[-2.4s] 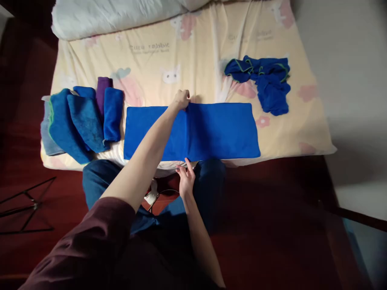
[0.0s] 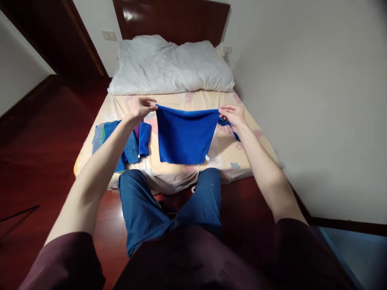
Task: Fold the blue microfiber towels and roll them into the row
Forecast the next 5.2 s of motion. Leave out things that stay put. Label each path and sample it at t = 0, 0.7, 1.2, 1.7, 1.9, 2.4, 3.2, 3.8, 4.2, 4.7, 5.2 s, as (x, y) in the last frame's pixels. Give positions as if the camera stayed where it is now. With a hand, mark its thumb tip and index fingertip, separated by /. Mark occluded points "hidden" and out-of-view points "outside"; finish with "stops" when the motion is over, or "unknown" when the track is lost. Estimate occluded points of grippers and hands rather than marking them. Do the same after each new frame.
blue microfiber towel: (185, 136) (179, 147) (179, 147) (179, 149) (178, 150) (177, 150) (177, 149) (177, 146) (178, 149) (179, 147) (177, 151)
left hand: (160, 107)/(156, 102) (160, 165)/(158, 161) (161, 164)/(157, 165) (160, 168)/(157, 169) (154, 168)/(154, 169) (190, 169)/(188, 171) (199, 166)/(198, 168) (186, 154)/(186, 152) (171, 137)/(168, 132) (172, 148)/(171, 141) (157, 175)/(162, 168)

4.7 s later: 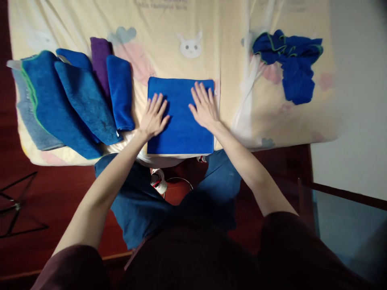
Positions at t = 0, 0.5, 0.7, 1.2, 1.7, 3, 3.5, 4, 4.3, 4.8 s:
blue microfiber towel: (181, 116) (179, 125) (182, 127) (181, 124) (180, 125) (179, 126) (179, 126) (179, 127) (178, 125) (176, 134)
left hand: (169, 118)/(166, 102) (149, 164)/(155, 152) (147, 164)/(154, 156) (145, 158)/(154, 150) (143, 156)/(151, 150) (144, 146)/(144, 145) (145, 145)/(143, 142) (158, 157)/(163, 147) (153, 154)/(161, 142) (143, 162)/(155, 152)
right hand: (190, 107)/(191, 89) (209, 154)/(207, 143) (216, 163)/(213, 155) (208, 156)/(202, 149) (210, 153)/(204, 146) (211, 145)/(210, 143) (212, 144)/(210, 142) (200, 157)/(193, 147) (203, 152)/(196, 141) (209, 157)/(201, 150)

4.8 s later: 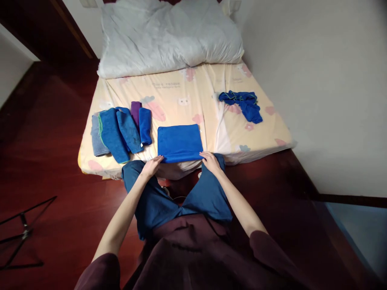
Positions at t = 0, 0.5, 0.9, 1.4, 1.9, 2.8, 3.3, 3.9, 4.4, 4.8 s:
blue microfiber towel: (180, 143) (180, 143) (180, 144) (179, 144) (179, 143) (179, 149) stops
left hand: (157, 163)/(166, 157) (155, 160)/(160, 156) (158, 154)/(156, 153) (161, 156)/(162, 154) (159, 160)/(165, 151) (158, 154)/(157, 152) (159, 156)/(160, 153) (163, 161)/(164, 153) (157, 163)/(162, 156) (157, 155)/(157, 151)
right hand: (204, 158)/(197, 154) (204, 155)/(200, 151) (204, 150)/(204, 146) (203, 152)/(200, 148) (201, 154)/(195, 147) (202, 149)/(203, 146) (202, 151)/(201, 148) (199, 156)/(195, 150) (203, 156)/(197, 151) (202, 150)/(201, 146)

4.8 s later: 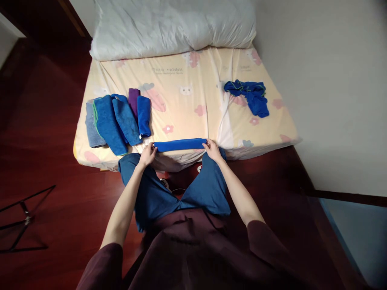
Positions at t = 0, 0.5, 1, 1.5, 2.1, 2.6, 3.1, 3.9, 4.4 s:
blue microfiber towel: (180, 145) (179, 145) (180, 144) (179, 145) (179, 145) (180, 143) (167, 125) (149, 127) (140, 123)
left hand: (156, 148)/(156, 143) (156, 146)/(155, 143) (168, 153)/(171, 142) (159, 156)/(155, 150) (162, 144)/(162, 151) (163, 140)/(161, 144) (153, 122)/(150, 121) (130, 125)/(129, 124) (152, 137)/(154, 127)
right hand: (203, 144)/(203, 140) (202, 142)/(203, 138) (192, 152)/(189, 142) (199, 143)/(196, 139) (195, 146)/(192, 140) (195, 147)/(191, 140) (172, 144)/(173, 138) (151, 148)/(151, 143) (163, 148)/(164, 140)

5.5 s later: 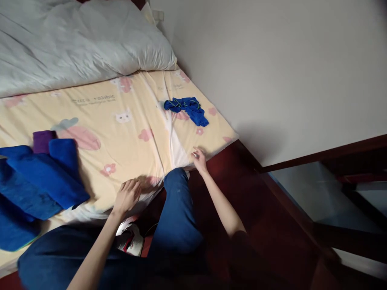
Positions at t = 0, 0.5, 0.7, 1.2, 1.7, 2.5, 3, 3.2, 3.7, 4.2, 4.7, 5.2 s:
blue microfiber towel: (198, 117) (198, 117) (193, 122) (180, 134) (170, 173) outside outside outside outside outside outside (161, 239)
blue towel with green trim: (181, 104) (181, 104) (181, 104) (181, 104) (181, 104) (181, 104) (177, 110) (184, 108) (187, 112) stops
left hand: (137, 188)/(141, 183) (143, 182)/(143, 179) (143, 182)/(143, 180) (143, 182)/(143, 180) (151, 242)/(150, 234) outside unknown
right hand: (191, 154)/(191, 148) (192, 128)/(194, 122) unknown

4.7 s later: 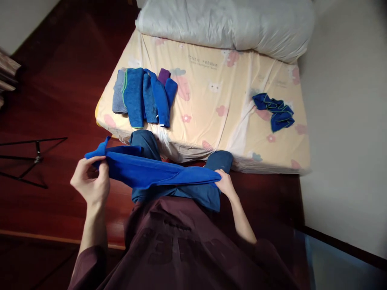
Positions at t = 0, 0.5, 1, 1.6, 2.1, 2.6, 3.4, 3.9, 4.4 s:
blue microfiber towel: (158, 172) (196, 179) (187, 177) (187, 175) (184, 180) (217, 157) (262, 138) (241, 123) (246, 102)
left hand: (104, 160)/(106, 157) (151, 171)/(157, 167) (164, 178)/(164, 181) (154, 171)/(158, 170) (138, 170)/(138, 172) (154, 111)/(146, 110) (175, 90)/(171, 92) (187, 64)/(184, 64) (176, 96)/(178, 95)
right hand: (215, 179)/(211, 175) (245, 194)/(249, 191) (201, 185)/(193, 179) (230, 190)/(230, 192) (232, 193)/(233, 195) (301, 168)/(301, 169) (375, 178)/(376, 176) unknown

